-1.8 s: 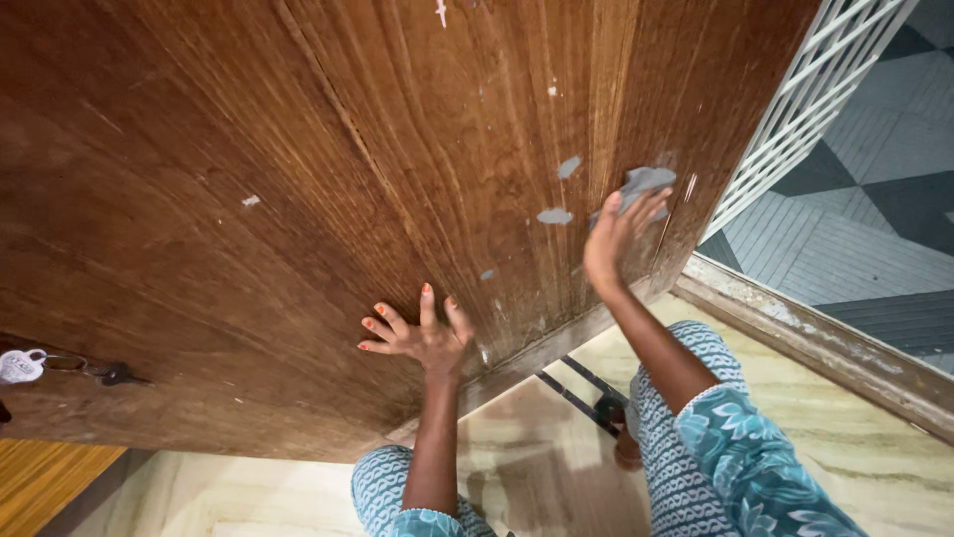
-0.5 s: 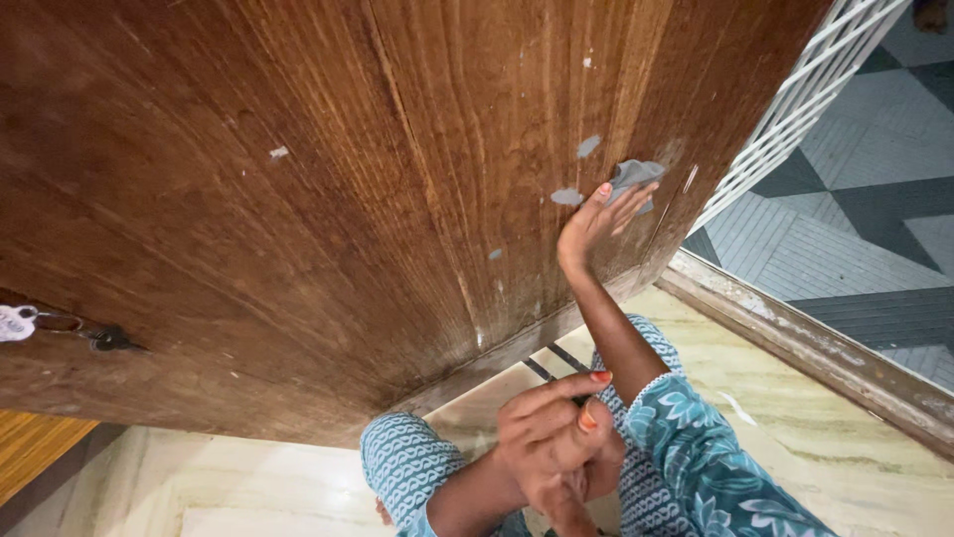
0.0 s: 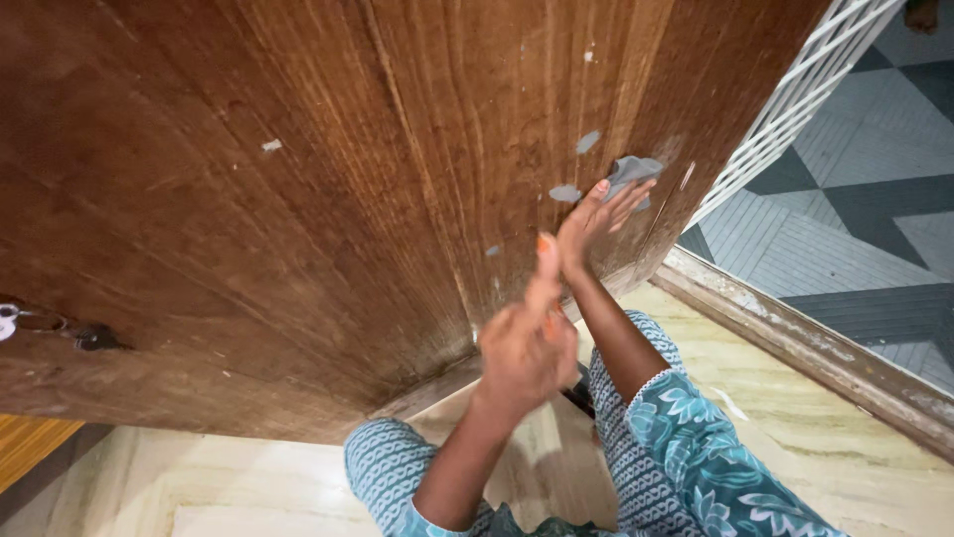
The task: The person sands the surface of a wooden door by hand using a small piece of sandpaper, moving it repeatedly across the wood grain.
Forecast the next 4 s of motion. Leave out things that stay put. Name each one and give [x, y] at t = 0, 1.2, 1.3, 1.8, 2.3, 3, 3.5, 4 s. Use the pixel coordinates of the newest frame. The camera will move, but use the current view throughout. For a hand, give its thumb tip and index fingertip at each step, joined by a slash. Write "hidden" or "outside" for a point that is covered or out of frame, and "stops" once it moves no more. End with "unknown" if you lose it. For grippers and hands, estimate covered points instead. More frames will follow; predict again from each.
grey cloth-like sanding sheet: [629, 179] [503, 144] [558, 119] [606, 177] [532, 228] [470, 229] [412, 213] [329, 274]
left hand: [566, 318]/[555, 261] [443, 258]/[421, 235] [440, 252]/[425, 228] [431, 247]/[420, 222] [495, 260]/[479, 249] [399, 266]/[402, 258] [399, 274]/[390, 260] [340, 291]/[282, 278]
right hand: [605, 186]/[645, 177] [460, 196]/[457, 154] [505, 174]/[529, 134] [571, 205]/[613, 162] [499, 267]/[513, 227] [479, 240]/[482, 194] [427, 225]/[430, 197] [358, 288]/[339, 261]

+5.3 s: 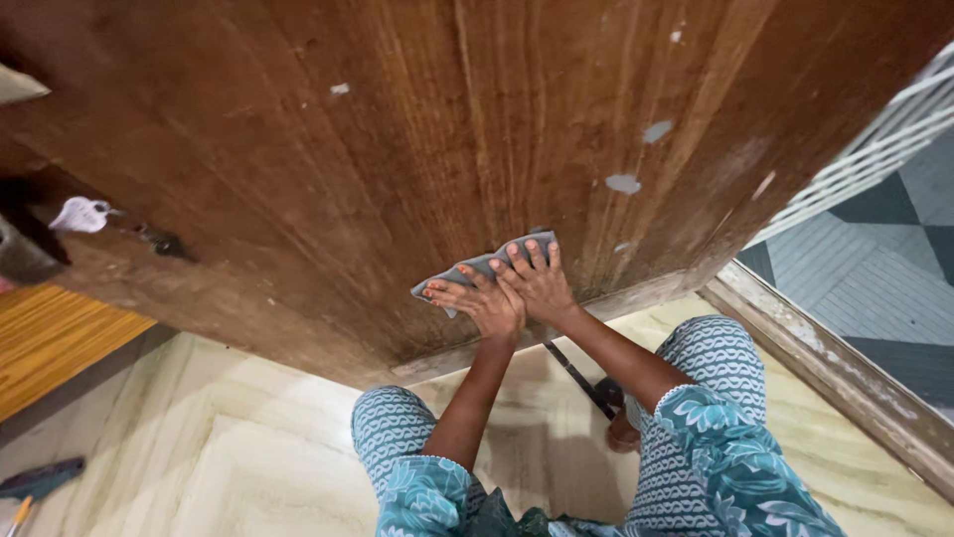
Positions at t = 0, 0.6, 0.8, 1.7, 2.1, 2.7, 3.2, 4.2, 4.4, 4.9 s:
grey cloth-like sanding sheet: [484, 268] [550, 245] [552, 242] [527, 182] [479, 180] [465, 194] [472, 199] [555, 162] [567, 163] [572, 166]
left hand: [502, 271]/[459, 268] [561, 256]/[531, 240] [560, 253]/[533, 235] [542, 211]/[520, 173] [508, 196]/[455, 165] [501, 205]/[447, 175] [508, 207]/[461, 173] [523, 230]/[522, 189] [520, 232]/[516, 191] [517, 230]/[507, 194]
right hand: [502, 284]/[495, 261] [556, 265]/[564, 239] [557, 259]/[566, 234] [545, 202]/[563, 159] [726, 174]/[886, 89] [721, 216]/[815, 157] [727, 235]/[779, 189] [508, 208]/[546, 144] [542, 182]/[592, 129] [524, 192]/[591, 126]

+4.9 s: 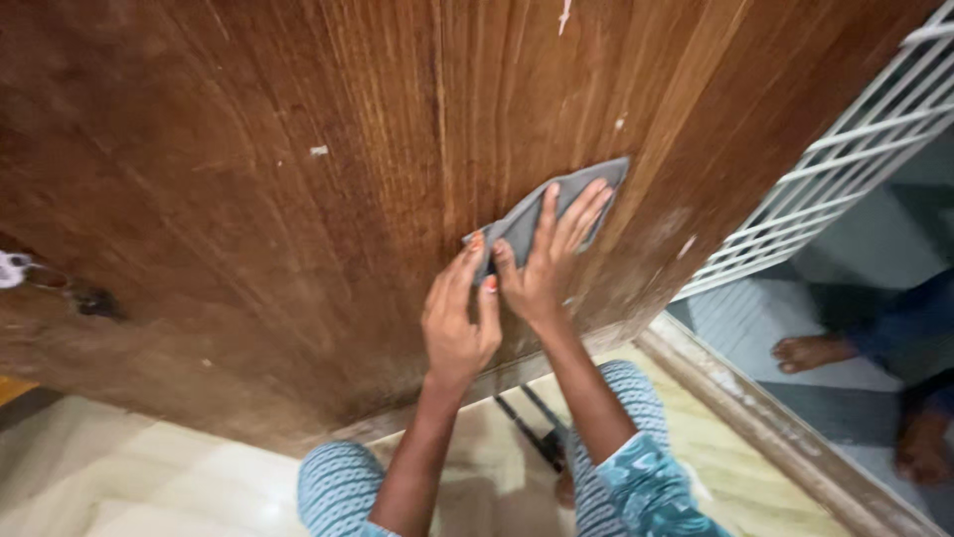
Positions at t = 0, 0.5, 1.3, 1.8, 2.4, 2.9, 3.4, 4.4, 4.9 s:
grey cloth-like sanding sheet: [543, 219] [497, 233] [544, 256] [631, 161] [258, 145] hidden hidden [221, 185] [506, 182]
left hand: [490, 280]/[482, 245] [438, 266]/[424, 240] [454, 274]/[433, 243] [456, 273]/[443, 250] [456, 278]/[441, 257] [449, 277]/[437, 253] [452, 276]/[437, 253] [371, 304]/[355, 299] [425, 301]/[416, 297]
right hand: [496, 242]/[558, 183] [445, 276]/[480, 217] [499, 279]/[537, 242] [598, 162]/[676, 128] [263, 260]/[163, 186] unknown

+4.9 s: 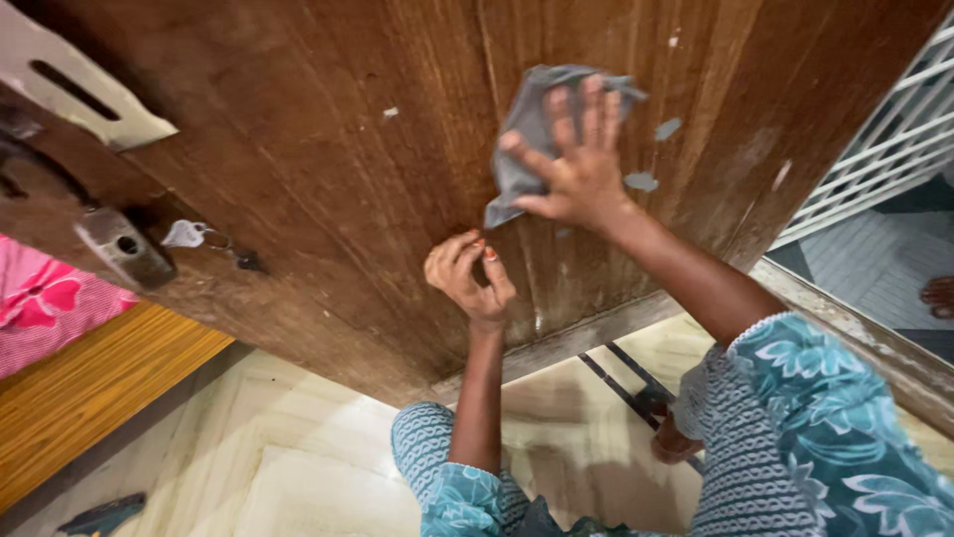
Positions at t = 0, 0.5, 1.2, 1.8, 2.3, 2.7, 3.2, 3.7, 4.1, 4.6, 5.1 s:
grey cloth-like sanding sheet: [555, 134] [746, 115] [595, 222] [512, 206] [371, 244] [369, 243] [357, 261] [384, 295] [448, 300] [483, 285] [543, 232]
left hand: [490, 252]/[481, 248] [508, 240]/[501, 222] [530, 243]/[519, 226] [462, 244]/[450, 230] [299, 282]/[285, 273] [378, 244]/[359, 231] [416, 241]/[359, 237] [440, 279]/[381, 283] [494, 290]/[459, 277] [518, 286]/[510, 264] [568, 247]/[573, 216]
right hand: [508, 205]/[509, 140] [686, 152]/[759, 104] [555, 251]/[592, 212] [463, 236]/[506, 185] [393, 304]/[375, 259] [435, 273]/[391, 245] [438, 283]/[398, 269] [487, 266]/[458, 258] [561, 260]/[543, 254] [552, 291]/[528, 285] [539, 292]/[535, 266]

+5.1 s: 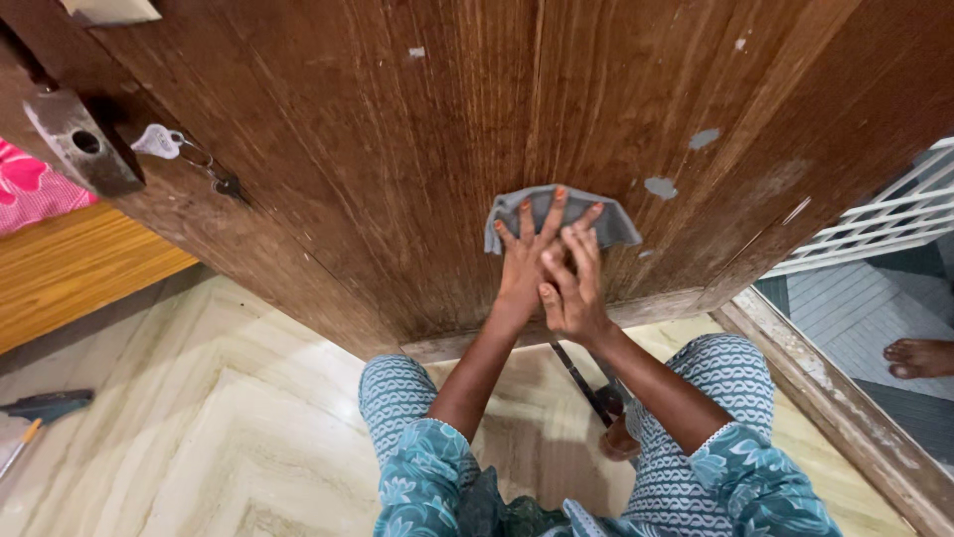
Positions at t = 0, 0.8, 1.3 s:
grey cloth-like sanding sheet: [558, 218] [617, 181] [556, 227]
left hand: [579, 238]/[593, 207] [568, 221]/[574, 195] [554, 227]/[555, 208]
right hand: [542, 280]/[543, 251] [578, 211]/[585, 193] [529, 254]/[556, 225]

